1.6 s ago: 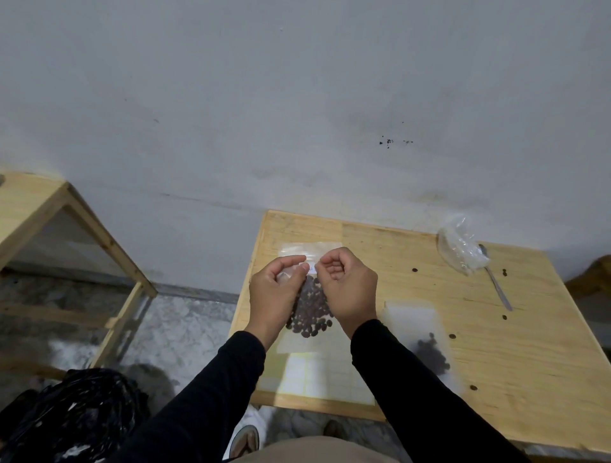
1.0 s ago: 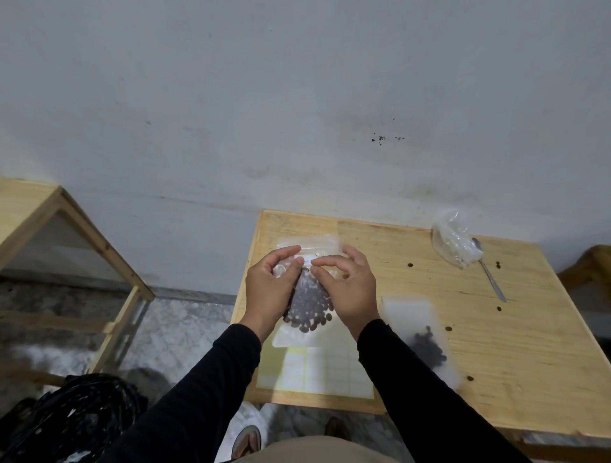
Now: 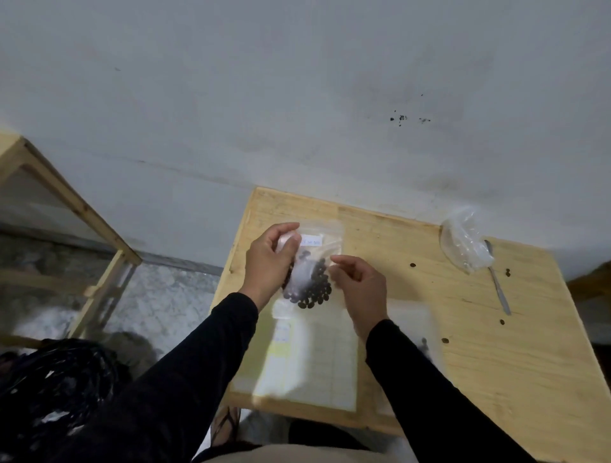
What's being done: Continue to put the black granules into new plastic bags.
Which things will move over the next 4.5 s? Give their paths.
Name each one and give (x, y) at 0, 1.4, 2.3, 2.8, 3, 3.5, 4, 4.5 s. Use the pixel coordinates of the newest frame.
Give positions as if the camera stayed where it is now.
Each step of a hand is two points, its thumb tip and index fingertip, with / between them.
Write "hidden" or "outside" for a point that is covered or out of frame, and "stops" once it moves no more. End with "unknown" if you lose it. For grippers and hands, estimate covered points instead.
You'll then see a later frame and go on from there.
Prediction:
clear zip bag of black granules: (309, 271) (314, 252) stops
clear zip bag of black granules: (420, 336) (401, 350) (333, 303) (231, 332) (224, 337) (226, 338) (230, 343) (259, 331)
left hand: (297, 235)/(299, 223) (383, 349)/(379, 346) (322, 298)/(301, 254) (203, 330)/(203, 299) (195, 338)/(195, 308) (199, 335)/(200, 307) (203, 340)/(205, 311) (234, 328)/(239, 298)
right hand: (330, 270)/(331, 259) (427, 348)/(437, 343) (349, 303)/(357, 286) (287, 341)/(292, 329) (287, 336)/(288, 328) (289, 337)/(292, 334) (287, 333)/(287, 329) (269, 319)/(276, 317)

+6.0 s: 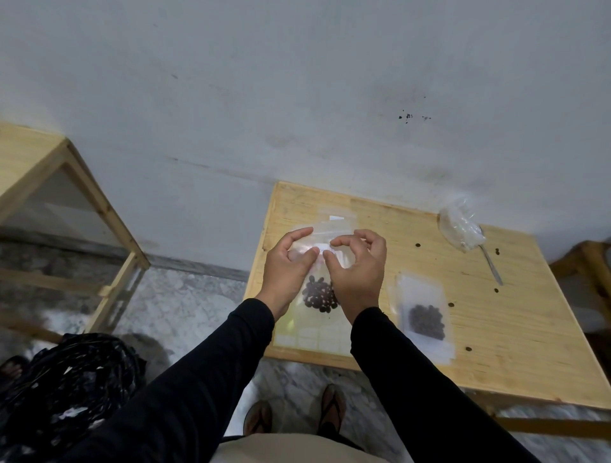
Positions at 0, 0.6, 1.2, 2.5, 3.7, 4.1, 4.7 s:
clear zip bag of black granules: (320, 277) (320, 277) (348, 252) (338, 236) stops
clear zip bag of black granules: (426, 318) (426, 318) (426, 318) (426, 318) (403, 307) (332, 293) (262, 313)
small white sticker label: (322, 248) (324, 249) (345, 231) (336, 219) stops
left hand: (319, 248)/(316, 228) (317, 244)/(322, 237) (333, 226)/(344, 218) (327, 225)/(321, 210) (404, 292)/(401, 282) (343, 268)/(346, 250) (260, 294)/(260, 274)
right hand: (325, 253)/(329, 248) (333, 247)/(329, 244) (353, 232)/(350, 228) (354, 230)/(354, 221) (440, 294)/(447, 281) (362, 273)/(363, 262) (319, 291)/(318, 287)

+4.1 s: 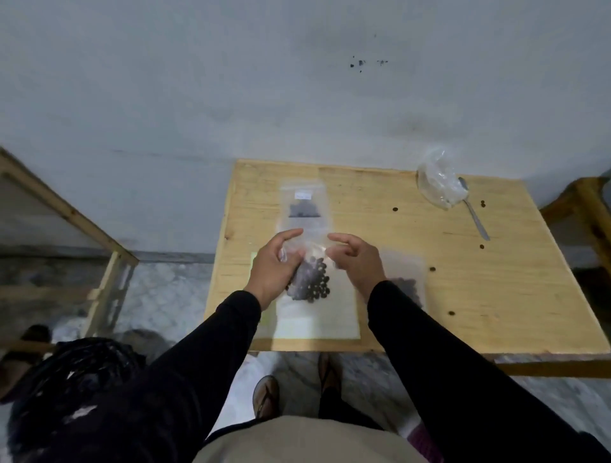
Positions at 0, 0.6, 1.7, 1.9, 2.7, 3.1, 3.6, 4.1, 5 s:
clear zip bag of black granules: (309, 272) (213, 307) (242, 282) (237, 288) (255, 290) (281, 269) (312, 210) (310, 208) (305, 208)
small white sticker label: hidden hidden (255, 249) (254, 249) (270, 253) (289, 240) (311, 192) (305, 194) (304, 195)
left hand: (304, 250)/(306, 230) (220, 289)/(216, 267) (254, 261)/(251, 233) (251, 250)/(250, 234) (263, 247)/(266, 243) (270, 232)/(283, 223) (298, 214)/(291, 200) (294, 213)/(284, 204) (385, 284)/(379, 256)
right hand: (327, 251)/(328, 239) (288, 274)/(288, 270) (267, 241)/(262, 239) (267, 242)/(262, 240) (272, 241)/(271, 242) (303, 234)/(296, 229) (328, 212)/(331, 202) (325, 204)/(324, 201) (408, 285)/(421, 272)

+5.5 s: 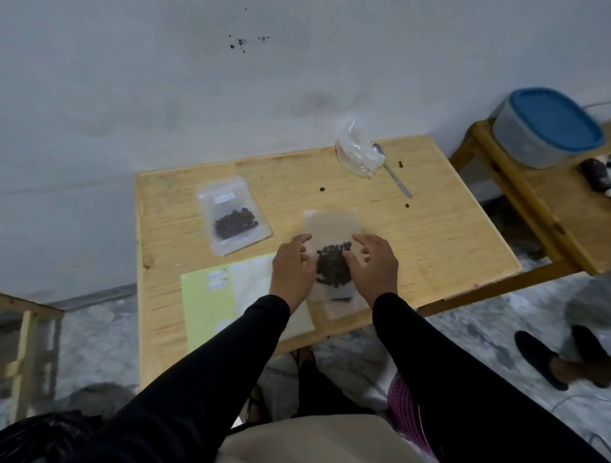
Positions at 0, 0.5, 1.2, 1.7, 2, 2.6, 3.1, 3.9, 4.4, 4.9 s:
clear zip bag of black granules: (333, 256) (261, 275) (186, 339) (200, 307) (202, 295) (207, 289) (215, 290) (228, 246) (235, 213) (233, 213)
small white sticker label: hidden hidden hidden (169, 277) (173, 272) (173, 268) (191, 265) (212, 218) (226, 187) (222, 192)
left hand: (314, 255)/(309, 234) (238, 256)/(228, 234) (149, 325)/(130, 305) (164, 292)/(146, 267) (171, 279)/(149, 250) (167, 272)/(150, 246) (179, 269)/(171, 245) (196, 218)/(200, 204) (204, 217)/(201, 204) (209, 217)/(202, 206)
right hand: (345, 251)/(352, 235) (261, 258)/(259, 245) (225, 278)/(227, 274) (177, 272)/(177, 271) (181, 266)/(178, 267) (184, 269)/(180, 262) (199, 262)/(190, 261) (221, 229)/(216, 224) (239, 196)/(236, 190) (242, 204)/(241, 189)

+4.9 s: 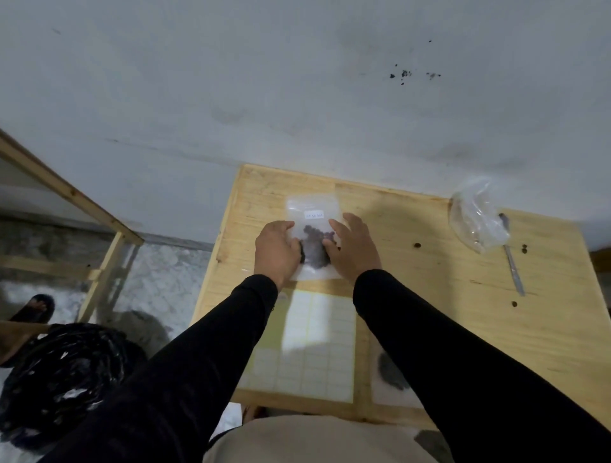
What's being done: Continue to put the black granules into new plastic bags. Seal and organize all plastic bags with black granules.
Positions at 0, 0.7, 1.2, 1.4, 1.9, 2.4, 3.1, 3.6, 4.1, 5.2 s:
clear zip bag of black granules: (393, 374) (403, 367) (406, 366) (396, 365) (250, 348) (205, 354) (240, 337) (239, 339) (246, 342) (315, 269)
small white sticker label: hidden (280, 300) (280, 300) (280, 300) (278, 298) (276, 296) (246, 289) (248, 288) (255, 292) (320, 232)
left hand: (292, 237)/(290, 221) (377, 330)/(378, 310) (387, 329)/(387, 309) (378, 317)/(384, 302) (252, 301)/(249, 285) (206, 316)/(203, 294) (250, 299)/(244, 264) (244, 288)/(243, 266) (257, 293)/(258, 275) (306, 256)/(301, 234)
right hand: (328, 235)/(333, 217) (419, 339)/(431, 321) (420, 349)/(426, 330) (407, 331)/(409, 316) (295, 301)/(301, 286) (287, 296)/(288, 289) (263, 285)/(261, 282) (262, 290)/(261, 283) (257, 291)/(259, 291) (339, 265)/(342, 242)

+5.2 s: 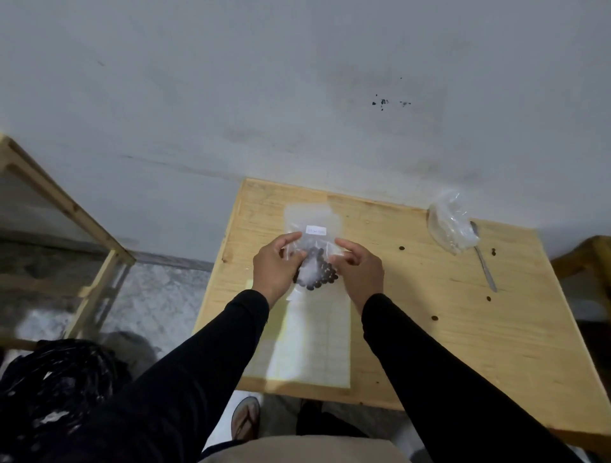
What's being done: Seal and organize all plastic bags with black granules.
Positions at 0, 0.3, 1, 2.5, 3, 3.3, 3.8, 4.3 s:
clear zip bag of black granules: (313, 261) (312, 242) (317, 242) (309, 241) stops
small white sticker label: (316, 230) (310, 215) stops
loose black granule: (434, 318) (434, 318) (434, 318) (434, 318) (434, 318) (430, 316) (438, 301) hidden
left hand: (305, 250)/(300, 231) (305, 232)/(295, 215) (315, 231)/(302, 215) (408, 328)/(396, 298) (413, 329)/(397, 297) (413, 325)/(396, 294) (397, 273)/(381, 249) (398, 270)/(382, 246)
right hand: (333, 257)/(335, 239) (332, 233)/(333, 221) (344, 249)/(345, 242) (458, 343)/(457, 343) (441, 320)/(436, 318) (432, 318)/(431, 312) (435, 288)/(436, 286) (408, 245)/(405, 240)

